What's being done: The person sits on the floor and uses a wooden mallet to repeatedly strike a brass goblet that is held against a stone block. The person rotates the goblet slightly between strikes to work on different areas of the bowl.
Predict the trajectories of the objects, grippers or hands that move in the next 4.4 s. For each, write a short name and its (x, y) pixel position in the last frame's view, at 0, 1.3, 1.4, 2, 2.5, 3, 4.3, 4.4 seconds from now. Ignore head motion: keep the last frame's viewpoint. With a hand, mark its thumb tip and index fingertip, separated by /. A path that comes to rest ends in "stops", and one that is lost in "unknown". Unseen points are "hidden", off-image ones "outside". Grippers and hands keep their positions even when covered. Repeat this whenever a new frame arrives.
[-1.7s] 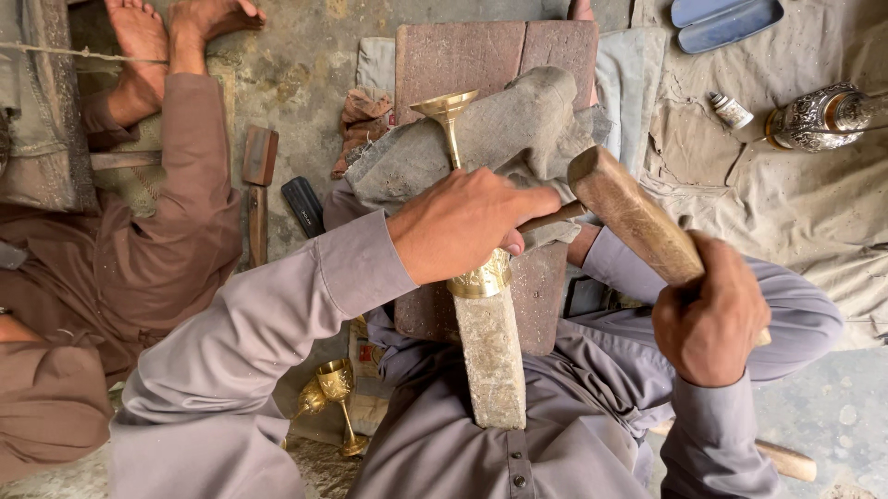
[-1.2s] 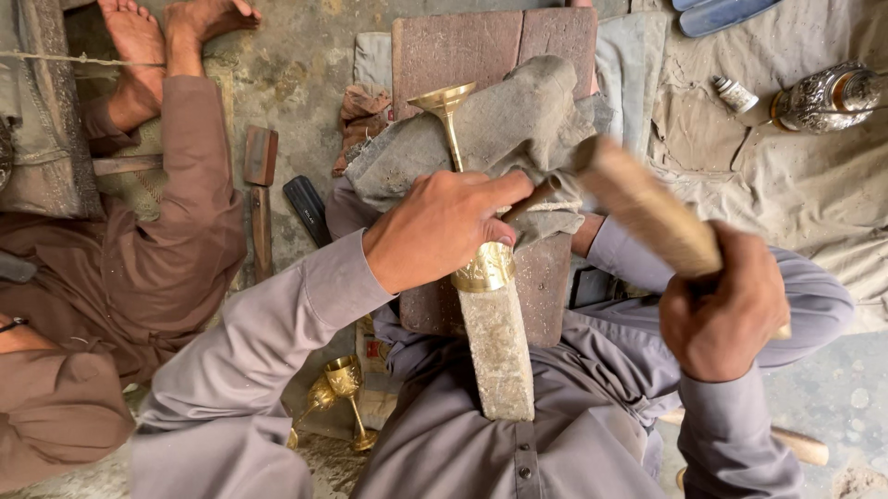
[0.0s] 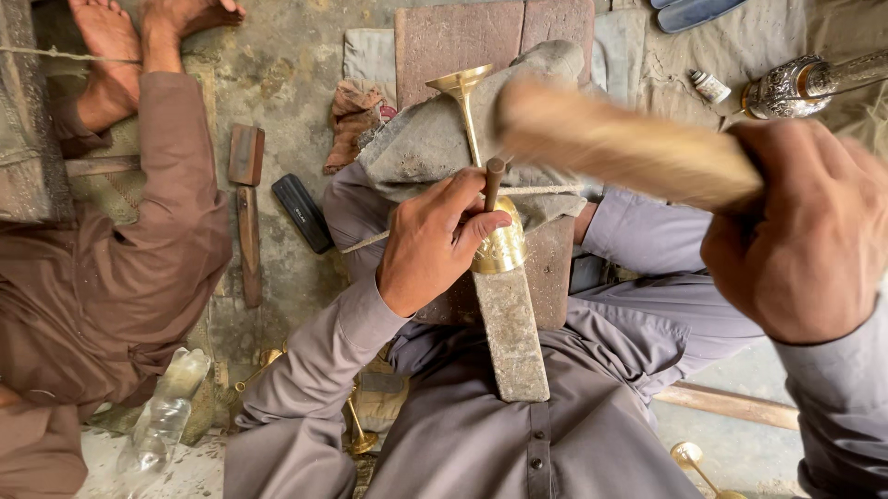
wooden mallet stick: (673, 162) (766, 277) (686, 267) (690, 189) (688, 132) (712, 140) (813, 134) (768, 73)
small metal chisel: (493, 186) (540, 221) (542, 226) (541, 152) (556, 147) (561, 161) (539, 154) (543, 157)
left hand: (511, 219)/(485, 188) (512, 237)/(541, 204) (511, 233)/(543, 210) (547, 195)/(534, 146) (549, 187)/(543, 150) (545, 193)/(545, 165) (539, 196)/(531, 143) (536, 199)/(536, 153)
right hand: (740, 196)/(735, 154) (708, 293)/(734, 266) (700, 290)/(721, 268) (672, 254)/(714, 191) (732, 187)/(714, 124) (707, 209)/(720, 156) (733, 201)/(777, 138) (737, 184)/(760, 135)

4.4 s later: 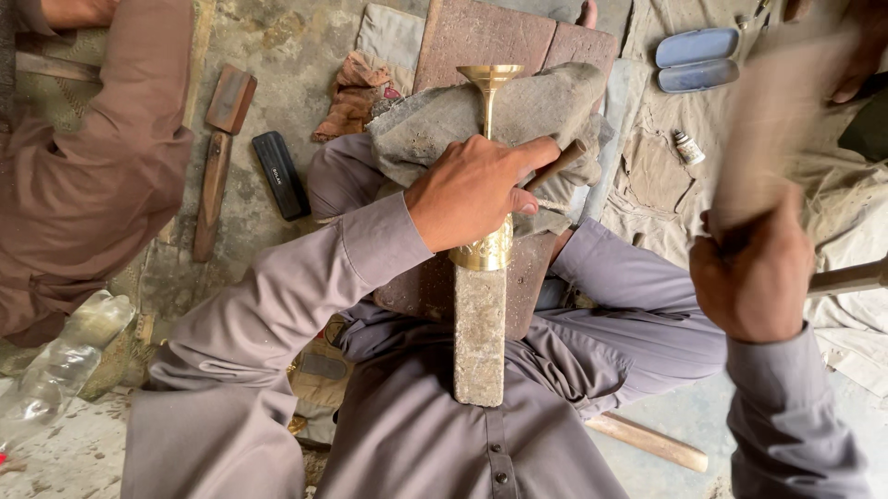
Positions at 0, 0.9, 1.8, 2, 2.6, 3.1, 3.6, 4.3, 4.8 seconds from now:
wooden mallet stick: (763, 139) (611, 137) (734, 130) (737, 173) (738, 177) (693, 193) (697, 154) (558, 127) (617, 132)
small metal chisel: (552, 165) (476, 186) (543, 173) (556, 179) (540, 160) (552, 171) (543, 170) (454, 194) (469, 188)
left hand: (536, 204)/(546, 160) (500, 195)/(474, 192) (532, 212)/(532, 166) (537, 202)/(549, 174) (538, 205)/(534, 154) (543, 208)/(534, 168) (537, 201)/(538, 161) (490, 205)/(465, 214) (496, 203)/(473, 205)
right hand: (714, 231)/(744, 191) (710, 154)/(696, 103) (717, 200)/(732, 154) (695, 249)/(715, 214) (745, 238)/(763, 201) (735, 218)/(727, 182) (729, 181)/(732, 168) (623, 113)/(625, 89) (708, 145)/(684, 91)

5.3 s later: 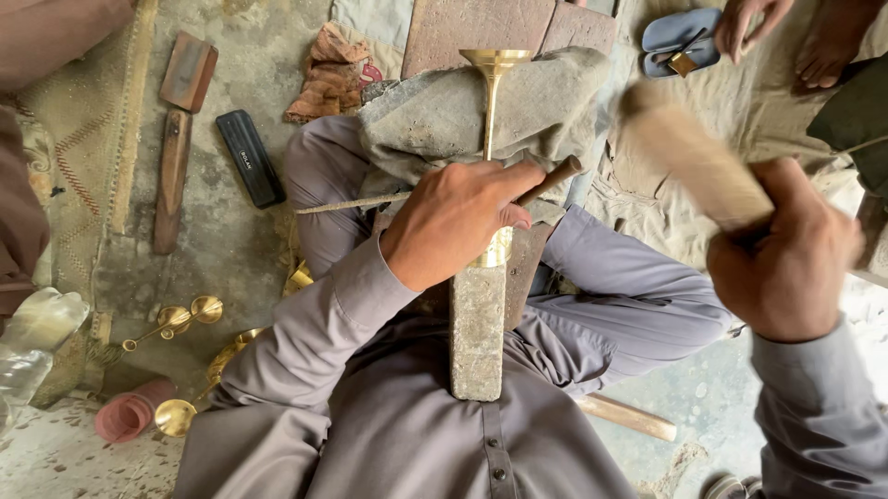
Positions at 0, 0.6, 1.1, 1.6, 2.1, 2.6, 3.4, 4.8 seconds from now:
wooden mallet stick: (715, 180) (693, 206) (780, 174) (699, 122) (605, 129) (581, 161) (574, 50) (645, 129)
small metal chisel: (548, 183) (541, 189) (496, 164) (514, 174) (462, 179) (455, 196) (455, 177) (480, 171)
left hand: (533, 209)/(545, 168) (525, 220)/(534, 179) (512, 202)/(502, 154) (516, 210)/(502, 173) (488, 204)/(466, 188) (483, 211)/(461, 212) (491, 193)/(461, 199) (506, 201)/(475, 183)
right hand: (746, 211)/(745, 190) (737, 229)/(731, 204) (763, 239)/(791, 222) (744, 166)/(747, 145) (713, 134)/(697, 111) (680, 173)/(662, 142) (679, 156)/(692, 88) (697, 128)/(698, 113)

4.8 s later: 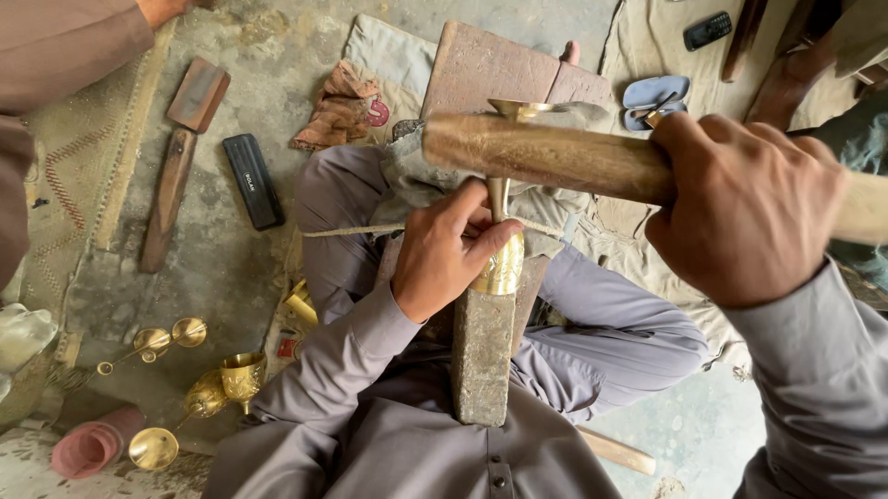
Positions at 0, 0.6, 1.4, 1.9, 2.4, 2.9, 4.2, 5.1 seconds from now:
wooden mallet stick: (638, 169) (676, 286) (641, 303) (644, 321) (683, 292) (753, 177) (622, 175) (614, 191)
small metal chisel: (497, 200) (564, 249) (559, 252) (537, 255) (539, 183) (554, 185) (541, 183) (493, 217)
left hand: (520, 227)/(492, 210) (533, 253)/(569, 242) (527, 247)/(590, 241) (525, 245)/(551, 255) (550, 220)/(546, 181) (562, 214)/(551, 175) (553, 203)/(544, 182) (523, 222)/(504, 222)
right hand: (682, 169)/(683, 157) (636, 321)/(670, 323) (628, 313)/(653, 312) (648, 328)/(677, 320) (641, 341)/(702, 296) (667, 230)/(696, 196) (681, 214)/(689, 208) (675, 181)/(677, 167)

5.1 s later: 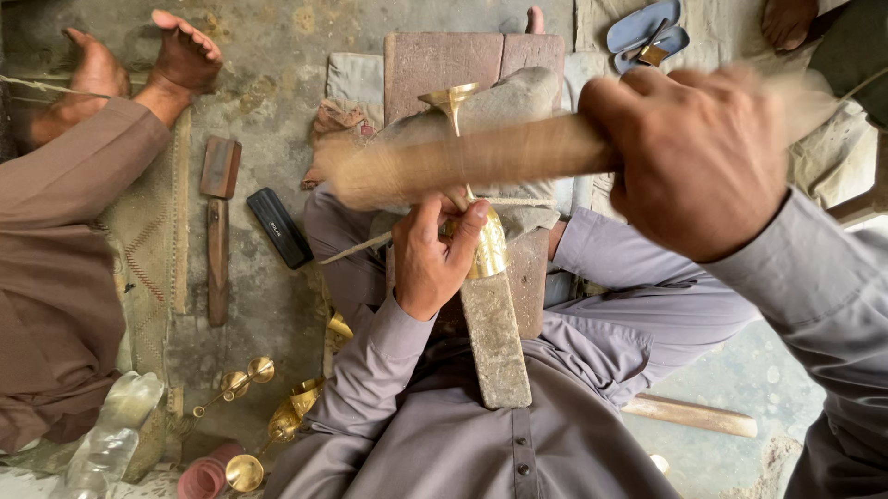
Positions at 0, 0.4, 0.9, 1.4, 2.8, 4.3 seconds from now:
wooden mallet stick: (555, 146) (503, 82) (548, 150) (523, 97) (570, 146) (501, 175)
right hand: (614, 116)/(610, 102) (627, 148)/(620, 117) (627, 154)/(623, 129) (634, 150)/(634, 144) (628, 138)/(630, 130) (609, 166)/(591, 123)

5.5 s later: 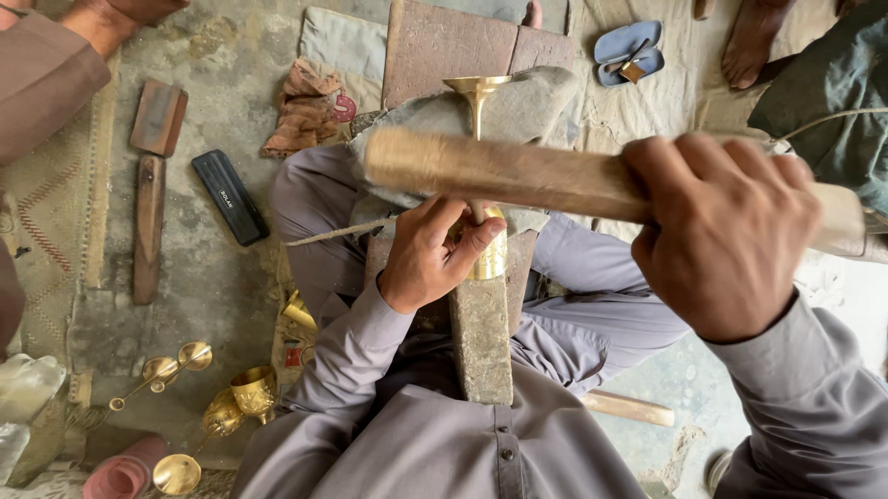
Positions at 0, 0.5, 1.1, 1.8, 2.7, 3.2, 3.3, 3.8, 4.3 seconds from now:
wooden mallet stick: (597, 187) (644, 169) (707, 166) (668, 195) (758, 165) (727, 141) (670, 191) (673, 186) (732, 155)
small metal chisel: (479, 212) (467, 182) (527, 196) (535, 207) (513, 200) stops
engraved brass goblet: (483, 220) (489, 211) (501, 214) (501, 213) (501, 212) (500, 213) (499, 213) stops
left hand: (500, 225)/(483, 215) (491, 217)/(476, 184) (525, 229)/(524, 190) (517, 221)/(533, 196) (513, 230)/(507, 199) (511, 230)/(508, 199) (509, 230)/(506, 202) (497, 227)/(507, 199) (488, 223)/(509, 200)
right hand: (657, 194)/(638, 159) (607, 248)/(648, 219) (656, 239)/(682, 197) (676, 229)/(688, 195) (695, 221)/(722, 176) (680, 205)/(699, 171) (690, 200)/(693, 176) (685, 205)/(695, 175) (687, 210)/(703, 181)

